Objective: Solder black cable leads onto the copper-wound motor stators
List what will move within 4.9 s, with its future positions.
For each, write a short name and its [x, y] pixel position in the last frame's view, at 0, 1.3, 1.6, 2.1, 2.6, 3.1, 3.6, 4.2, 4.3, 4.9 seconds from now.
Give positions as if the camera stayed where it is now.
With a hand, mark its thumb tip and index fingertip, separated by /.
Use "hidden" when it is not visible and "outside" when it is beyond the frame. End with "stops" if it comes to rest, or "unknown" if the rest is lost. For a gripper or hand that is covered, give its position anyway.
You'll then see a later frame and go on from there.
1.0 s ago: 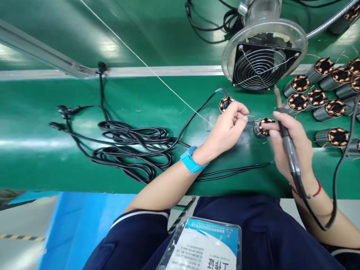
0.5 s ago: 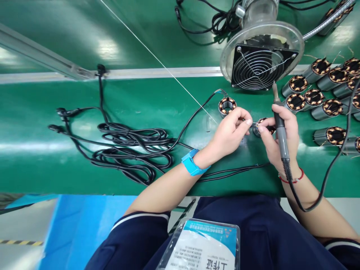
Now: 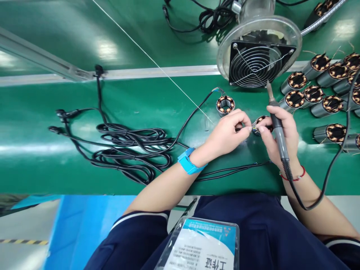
soldering iron: [278, 131] [299, 164] [296, 163] [297, 163] [296, 160] [297, 155] [278, 142] [278, 135] [279, 136] [282, 137]
black power cable: [137, 151] [150, 151] [151, 151] [152, 150] [152, 150] [152, 151] [150, 151] [146, 152] stops
solder wire: [162, 70] [172, 87] [175, 90] [176, 92] [176, 92] [177, 92] [175, 90] [183, 82] [188, 81] [177, 85]
right hand: [261, 128]/[268, 108] [278, 156]/[277, 149] [277, 156]/[275, 149] [278, 156]/[275, 150] [279, 154]/[276, 146] [280, 149]/[279, 138] [262, 141]/[267, 122] [259, 133]/[266, 114] [259, 132]/[267, 114] [264, 133]/[263, 115]

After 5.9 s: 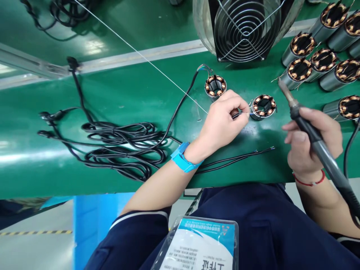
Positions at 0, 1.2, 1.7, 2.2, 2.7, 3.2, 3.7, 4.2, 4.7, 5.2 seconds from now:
soldering iron: [312, 137] [294, 147] [296, 118] [281, 109] [285, 110] [289, 107] [271, 115] [276, 119] [267, 118] [276, 113]
copper-wound stator: [263, 106] [263, 106] [262, 107] [261, 107] [260, 107] [262, 108] [259, 119] [260, 118] [253, 110] [257, 111]
solder wire: [151, 63] [152, 67] [148, 64] [149, 63] [155, 66] [148, 63] outside stops
left hand: [242, 114]/[245, 118] [243, 112]/[245, 117] [242, 113]/[245, 117] [242, 113]/[246, 117] [243, 113]/[246, 118] [245, 114]/[245, 112] [243, 112]/[236, 116] [253, 118]/[243, 120] [253, 114]/[245, 120] [252, 116]/[247, 122]
right hand: [290, 133]/[300, 109] [273, 142]/[278, 125] [271, 118]/[269, 92] [263, 114]/[261, 88] [260, 114]/[260, 89] [269, 113]/[270, 82] [255, 126]/[254, 99] [258, 126]/[259, 97] [255, 123]/[251, 100] [262, 113]/[265, 93]

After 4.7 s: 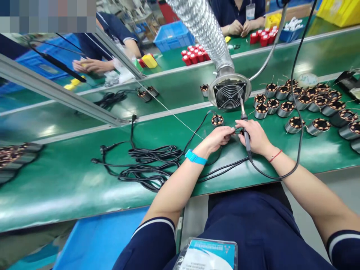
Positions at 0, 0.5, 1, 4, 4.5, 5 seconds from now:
soldering iron: [246, 132] [251, 129] [260, 127] hidden hidden [276, 126]
copper-wound stator: [240, 132] [243, 132] [181, 80] stops
copper-wound stator: [217, 120] [217, 120] [212, 117] [176, 75] stops
copper-wound stator: hidden hidden hidden [159, 100] [163, 102] [179, 121]
copper-wound stator: hidden hidden hidden [177, 99] [172, 100] [186, 113]
black power cable: [154, 167] [155, 167] [138, 80] stops
left hand: [237, 130]/[233, 135] [237, 133]/[235, 137] [217, 123]/[218, 121] [162, 102]/[158, 98] [173, 102]/[171, 100] [184, 114]/[185, 114]
right hand: [240, 136]/[234, 123] [243, 130]/[242, 119] [251, 125]/[251, 116] unknown

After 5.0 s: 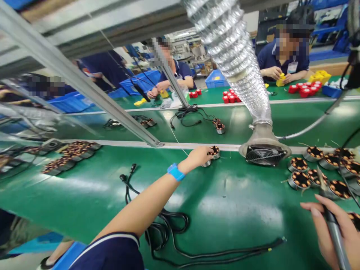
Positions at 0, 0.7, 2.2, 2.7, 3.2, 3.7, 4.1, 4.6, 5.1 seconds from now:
soldering iron: [333, 229] [309, 219] [283, 215] [284, 213] [287, 211] [294, 226] [301, 232] [309, 238] [317, 243]
copper-wound stator: [206, 160] [284, 200] [272, 210] [274, 210] stops
copper-wound stator: [214, 152] [287, 185] stops
black power cable: [166, 223] [166, 223] [166, 223] [166, 223] [166, 223] [166, 223] [166, 223] [166, 223] [173, 197]
solder wire: [173, 133] [173, 133] [173, 133] [173, 133] [173, 133] [213, 143] [213, 151] [186, 162] [186, 162]
left hand: [212, 155]/[213, 153] [264, 206]/[262, 212] [269, 197]/[268, 204] [265, 202]/[267, 213] [268, 214]/[268, 224] [259, 199]/[250, 211] [268, 217]/[258, 224] [201, 214]/[203, 211] [162, 208]/[171, 192]
right hand: [309, 210]/[312, 196] [298, 206]/[293, 192] [274, 220]/[268, 197] [271, 216]/[270, 197] [272, 213]/[273, 195] [273, 228]/[278, 204] [281, 222]/[284, 208] unknown

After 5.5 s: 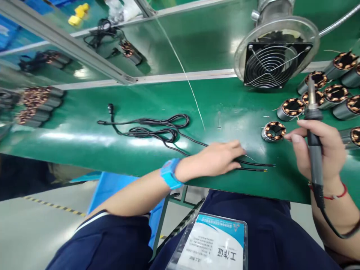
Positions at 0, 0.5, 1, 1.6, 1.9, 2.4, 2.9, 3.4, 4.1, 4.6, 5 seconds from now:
soldering iron: [315, 146] [318, 142] [313, 143] [312, 148] [300, 142] [308, 151] [298, 151] [297, 151] [296, 150] [297, 142] [294, 134]
black power cable: [163, 122] [173, 115] [174, 115] [170, 112] [165, 113] [164, 116] [171, 116] [173, 116] [172, 116] [165, 116] [162, 116]
solder wire: [183, 71] [183, 71] [183, 71] [191, 75] [186, 68] [191, 69] [199, 80] [200, 83] [198, 81] [192, 76] [189, 70]
left hand: [237, 161]/[241, 156] [254, 150]/[252, 151] [262, 133]/[263, 152] [279, 145]/[268, 161] [265, 140]/[261, 146] [257, 117]/[260, 123] [256, 117]/[259, 123] [256, 116]/[259, 122] [258, 116]/[260, 121] [256, 117]/[256, 120] [262, 121]/[261, 128]
right hand: [290, 139]/[296, 120] [283, 143]/[304, 121] [280, 142]/[297, 120] [278, 152]/[298, 130] [276, 141]/[289, 120] [285, 144]/[295, 130] [279, 146]/[283, 135] [279, 147]/[283, 135] [278, 146]/[286, 131] [279, 135]/[288, 114] [269, 126]/[281, 103]

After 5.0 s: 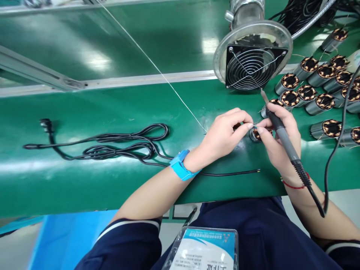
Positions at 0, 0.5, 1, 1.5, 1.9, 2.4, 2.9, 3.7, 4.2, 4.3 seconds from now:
soldering iron: [282, 135] [278, 134] [286, 159] [285, 168] [283, 169] [285, 167] [291, 146] [273, 139] [274, 141] [274, 143]
black power cable: [134, 135] [134, 135] [142, 135] [149, 135] [149, 135] [149, 135] [148, 135] [145, 137] stops
solder wire: [162, 75] [162, 76] [168, 87] [176, 95] [177, 97] [177, 96] [173, 92] [169, 91] [171, 87] [172, 86]
left hand: [251, 125]/[251, 132] [246, 130]/[248, 134] [237, 132]/[239, 136] [238, 130]/[240, 135] [238, 130]/[241, 134] [238, 130]/[241, 134] [238, 129]/[240, 133] [243, 129]/[246, 136] [240, 132]/[245, 138] [239, 131]/[243, 137]
right hand: [258, 129]/[266, 106] [253, 131]/[262, 108] [270, 156]/[277, 139] [267, 162]/[267, 152] [265, 163]/[266, 153] [267, 162]/[269, 149] [269, 138]/[274, 115] [254, 136]/[261, 117] [257, 138]/[262, 116] [257, 142]/[259, 119]

